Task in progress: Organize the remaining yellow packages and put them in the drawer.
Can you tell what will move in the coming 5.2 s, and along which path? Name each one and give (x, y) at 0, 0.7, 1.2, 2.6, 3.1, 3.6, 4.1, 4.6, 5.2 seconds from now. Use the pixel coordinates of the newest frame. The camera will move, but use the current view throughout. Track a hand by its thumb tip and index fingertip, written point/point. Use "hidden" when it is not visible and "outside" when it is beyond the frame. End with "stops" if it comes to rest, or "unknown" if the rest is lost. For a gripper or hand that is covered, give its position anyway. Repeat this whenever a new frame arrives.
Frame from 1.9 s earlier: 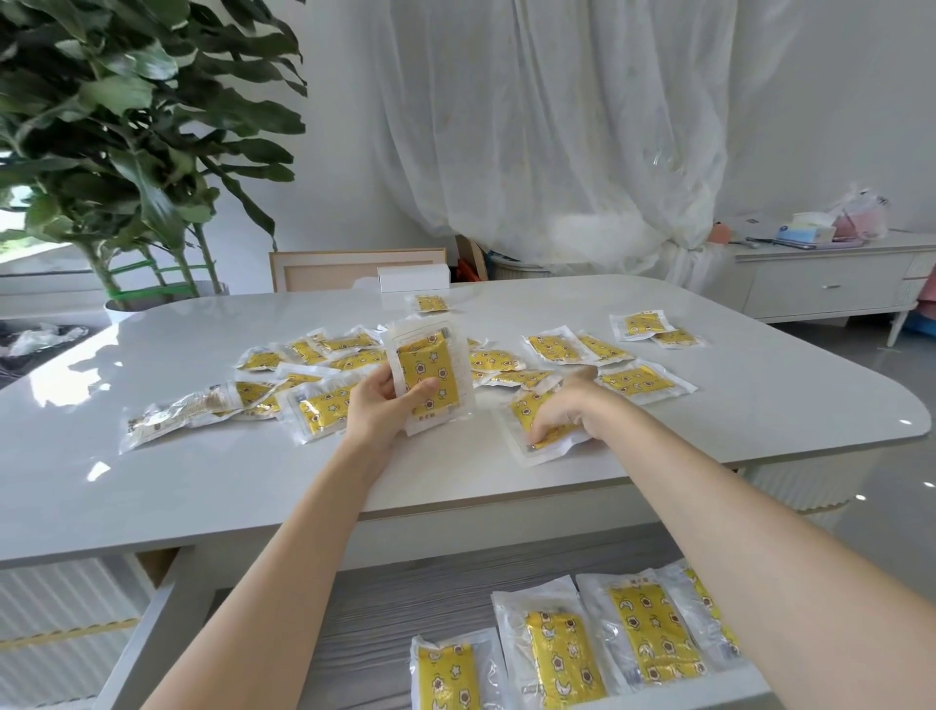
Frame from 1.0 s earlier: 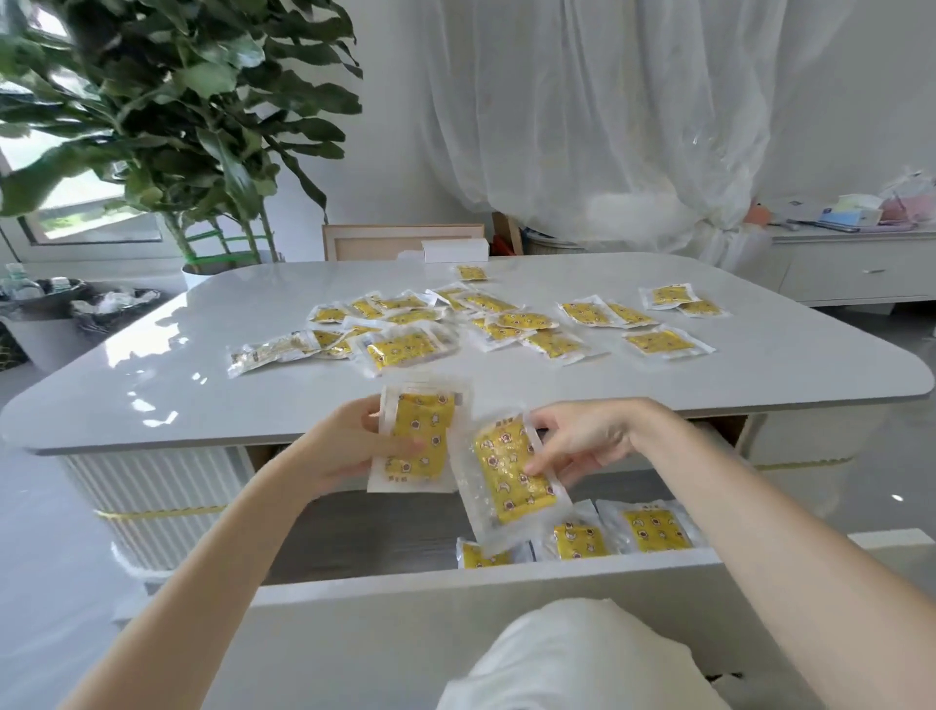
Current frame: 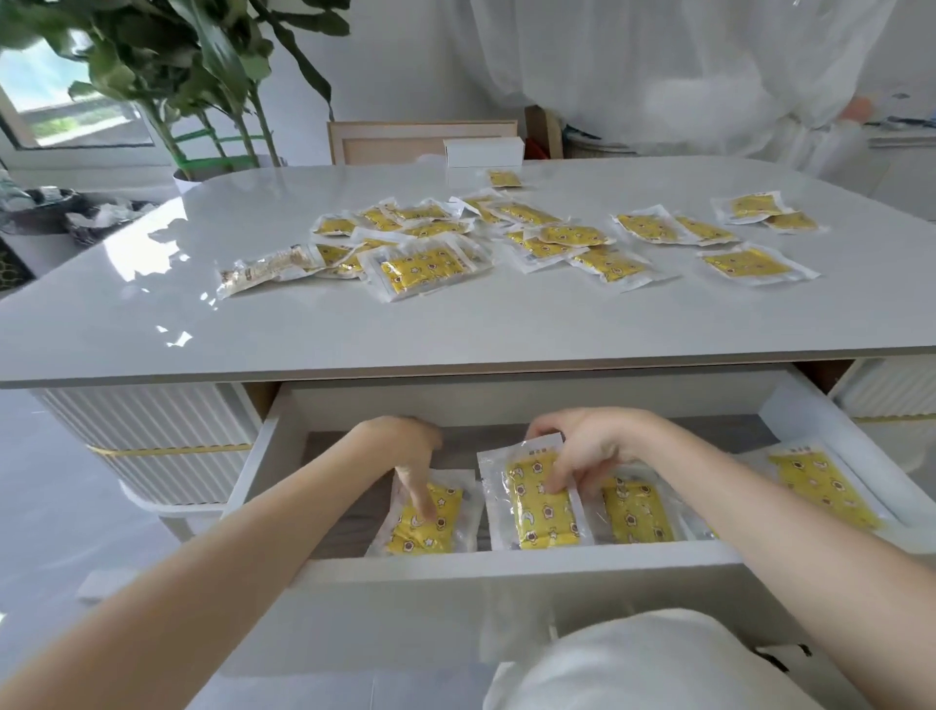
yellow packet in clear wrapper: (426, 520) (444, 523) (444, 523) (443, 515) stops
yellow packet in clear wrapper: (538, 499) (537, 518) (541, 517) stops
yellow packets in clear wrappers: (421, 266) (421, 266) (421, 266) (421, 266) (459, 265) (458, 261) (431, 235) (479, 279) (463, 236)
yellow packet in clear wrapper: (610, 263) (610, 263) (610, 263) (610, 263) (560, 281) (575, 298) (589, 267) (587, 260) (560, 261)
left hand: (442, 513)/(436, 445) (406, 553)/(450, 476) (422, 532)/(449, 479) (460, 269)/(443, 227) (486, 282)/(446, 241) (486, 283)/(437, 229) (430, 228)/(413, 252) (488, 262)/(445, 280) (440, 220)/(431, 221)
right hand: (551, 493)/(525, 452) (538, 523)/(506, 469) (568, 510)/(532, 470) (586, 278)/(600, 259) (549, 295)/(563, 284) (543, 323)/(573, 302) (571, 269)/(579, 270) (579, 256)/(581, 259) (545, 247)/(577, 248)

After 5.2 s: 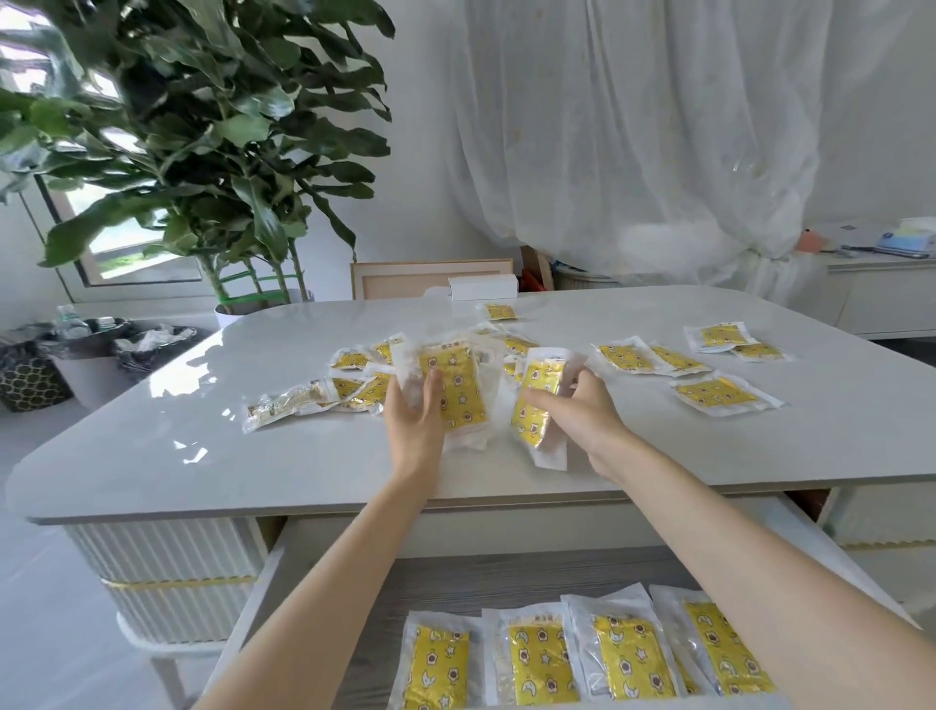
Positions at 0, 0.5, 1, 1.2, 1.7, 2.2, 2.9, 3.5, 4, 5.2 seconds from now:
yellow packets in clear wrappers: (453, 388) (473, 398) (463, 399) (444, 396) (405, 511) (412, 617) (455, 638) (451, 639) (457, 637) (460, 644)
yellow packet in clear wrapper: (540, 401) (519, 380) (518, 404) (524, 381) (494, 511) (530, 618) (538, 641) (513, 640) (532, 651) (540, 645)
left hand: (436, 368)/(429, 367) (479, 382)/(448, 362) (475, 415)/(438, 374) (458, 412)/(419, 380) (403, 541)/(393, 494) (404, 673)/(419, 637) (446, 668)/(419, 639) (439, 658)/(403, 673) (412, 687)/(394, 691) (423, 629)/(389, 653)
right hand: (527, 388)/(554, 390) (503, 370)/(533, 373) (528, 398)/(530, 395) (547, 387)/(552, 384) (484, 476)/(493, 468) (559, 611)/(547, 603) (591, 669)/(585, 644) (542, 673)/(534, 643) (470, 662)/(470, 590) (467, 627)/(452, 587)

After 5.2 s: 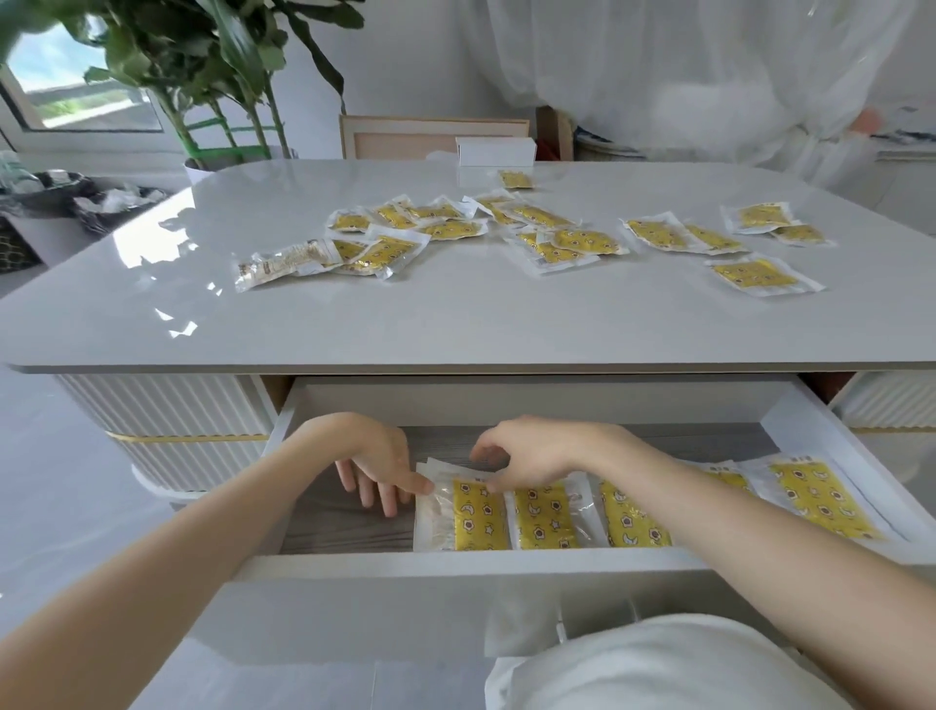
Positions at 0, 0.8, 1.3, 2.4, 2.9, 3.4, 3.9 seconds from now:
yellow packet in clear wrapper: (383, 253) (383, 253) (383, 253) (465, 262) (459, 259) (489, 263) (467, 319)
yellow packet in clear wrapper: (348, 250) (348, 250) (348, 250) (490, 286) (488, 300) (488, 300) (433, 322)
yellow packet in clear wrapper: (585, 242) (585, 242) (585, 242) (562, 263) (608, 297) (616, 310) (601, 310)
left hand: (438, 485)/(404, 504) (425, 283)/(418, 259) (439, 250)/(419, 223) (491, 259)/(460, 238) (483, 263)/(435, 245) (510, 253)/(470, 252) (494, 304)/(472, 288)
right hand: (482, 485)/(466, 451) (548, 297)/(529, 275) (543, 264)/(549, 228) (534, 268)/(551, 258) (561, 286)/(641, 241) (578, 271)/(638, 264) (570, 285)/(620, 269)

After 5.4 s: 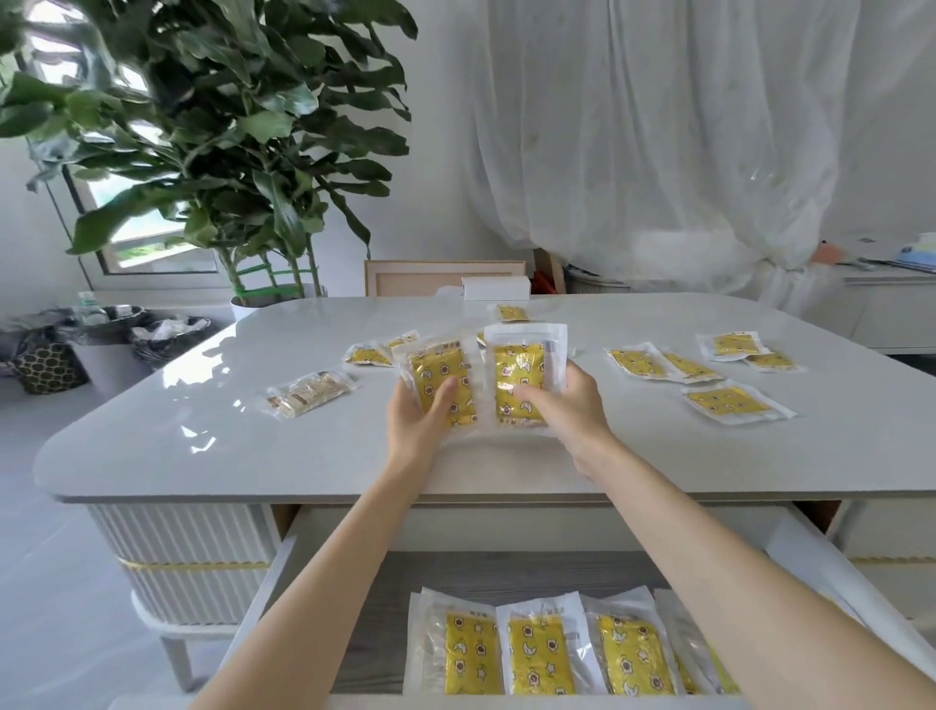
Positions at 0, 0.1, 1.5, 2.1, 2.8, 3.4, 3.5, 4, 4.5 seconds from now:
yellow packet in clear wrapper: (440, 384) (437, 387) (327, 637) (322, 663) hidden hidden hidden hidden hidden
yellow packet in clear wrapper: (522, 379) (515, 374) (436, 615) (453, 633) (331, 648) (326, 659) (326, 661) (328, 660) (345, 632)
left hand: (455, 378)/(438, 372) (449, 383)/(439, 375) (344, 635)/(366, 554) (330, 643)/(311, 617) (323, 557)/(350, 537) (326, 595)/(342, 600) (323, 617)/(345, 600) (315, 638)/(350, 605) (330, 593)/(354, 568)
right hand: (512, 388)/(520, 376) (502, 375)/(512, 371) (430, 617)/(431, 574) (443, 613)/(442, 594) (350, 610)/(350, 585) (380, 616)/(371, 604) (372, 615)/(371, 607) (404, 617)/(392, 620) (386, 591)/(373, 568)

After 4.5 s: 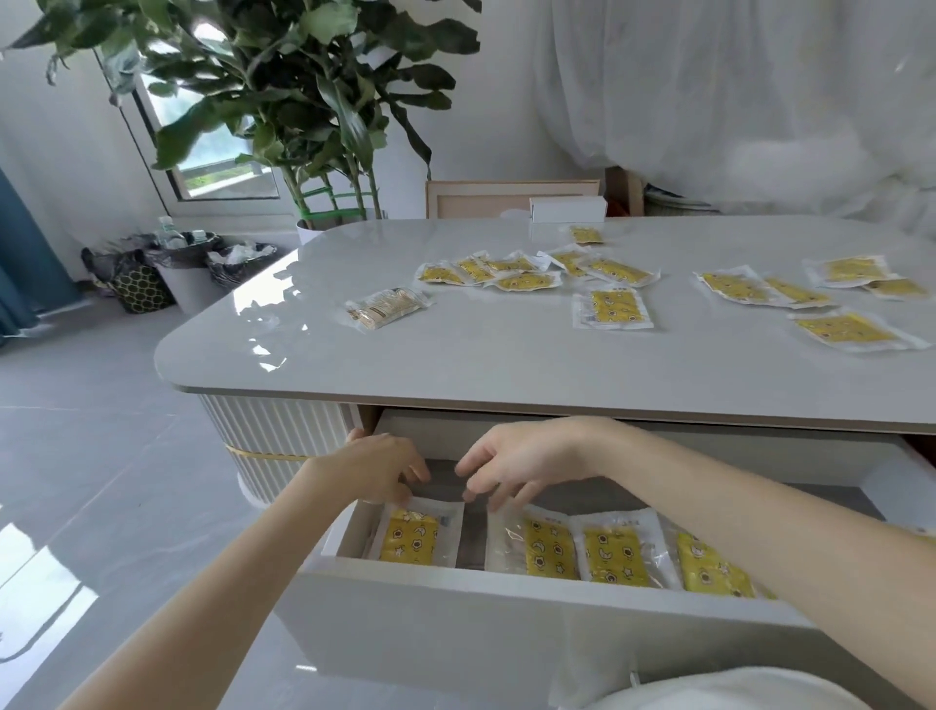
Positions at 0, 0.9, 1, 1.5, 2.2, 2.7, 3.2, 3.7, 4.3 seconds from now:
yellow packet in clear wrapper: (614, 306) (614, 306) (614, 306) (643, 324) (637, 317) (607, 310) (518, 359) (419, 510) (402, 536)
yellow packet in clear wrapper: (848, 329) (848, 329) (848, 329) (848, 329) (667, 347) (676, 325) (601, 406) (563, 521) (526, 512)
left hand: (413, 488)/(432, 470) (571, 318)/(565, 286) (587, 307)/(585, 275) (654, 317)/(651, 304) (645, 341)/(629, 298) (610, 320)/(583, 263) (533, 338)/(529, 333) (453, 483)/(435, 484) (413, 513)/(433, 481)
right hand: (471, 488)/(455, 469) (645, 333)/(632, 307) (645, 328)/(630, 312) (764, 304)/(761, 294) (672, 346)/(717, 311) (684, 325)/(694, 311) (614, 400)/(600, 365) (568, 476)/(553, 475) (546, 481)/(543, 470)

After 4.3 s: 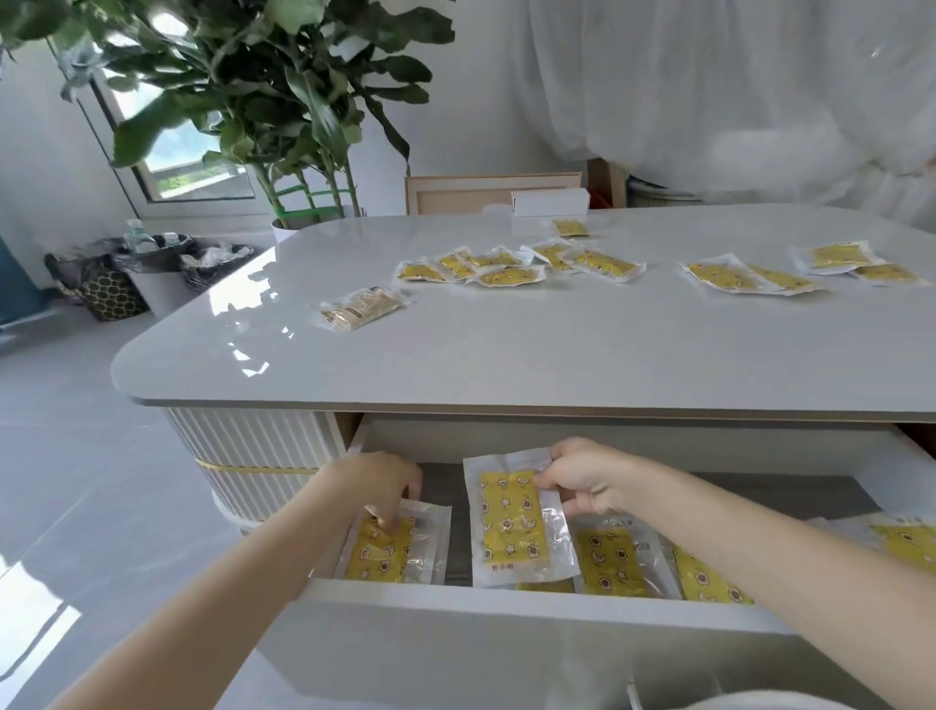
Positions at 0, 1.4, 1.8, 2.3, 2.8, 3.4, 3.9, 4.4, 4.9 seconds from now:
clear-backed yellow packet: (361, 307) (361, 307) (361, 307) (410, 295) (436, 279) (488, 296) (483, 269) (495, 257) (509, 248)
yellow packet in clear wrapper: (509, 275) (509, 275) (509, 275) (509, 275) (537, 323) (572, 277) (506, 299) (520, 283) (523, 283)
yellow packet in clear wrapper: (604, 263) (604, 263) (604, 263) (604, 263) (604, 263) (604, 263) (604, 263) (596, 264) (602, 332)
left hand: (396, 526)/(417, 489) (436, 336)/(439, 324) (408, 316)/(376, 280) (423, 285)/(406, 296) (430, 270)/(435, 282) (470, 282)/(470, 276) (501, 270)/(495, 269) (509, 251)/(507, 258) (516, 250)/(514, 252)
right hand: (534, 486)/(532, 474) (548, 350)/(537, 347) (533, 319)/(525, 289) (493, 287)/(505, 275) (530, 329)/(546, 319) (567, 287)/(551, 276) (564, 280)/(575, 264) (597, 273)/(600, 281) (567, 301)/(629, 289)

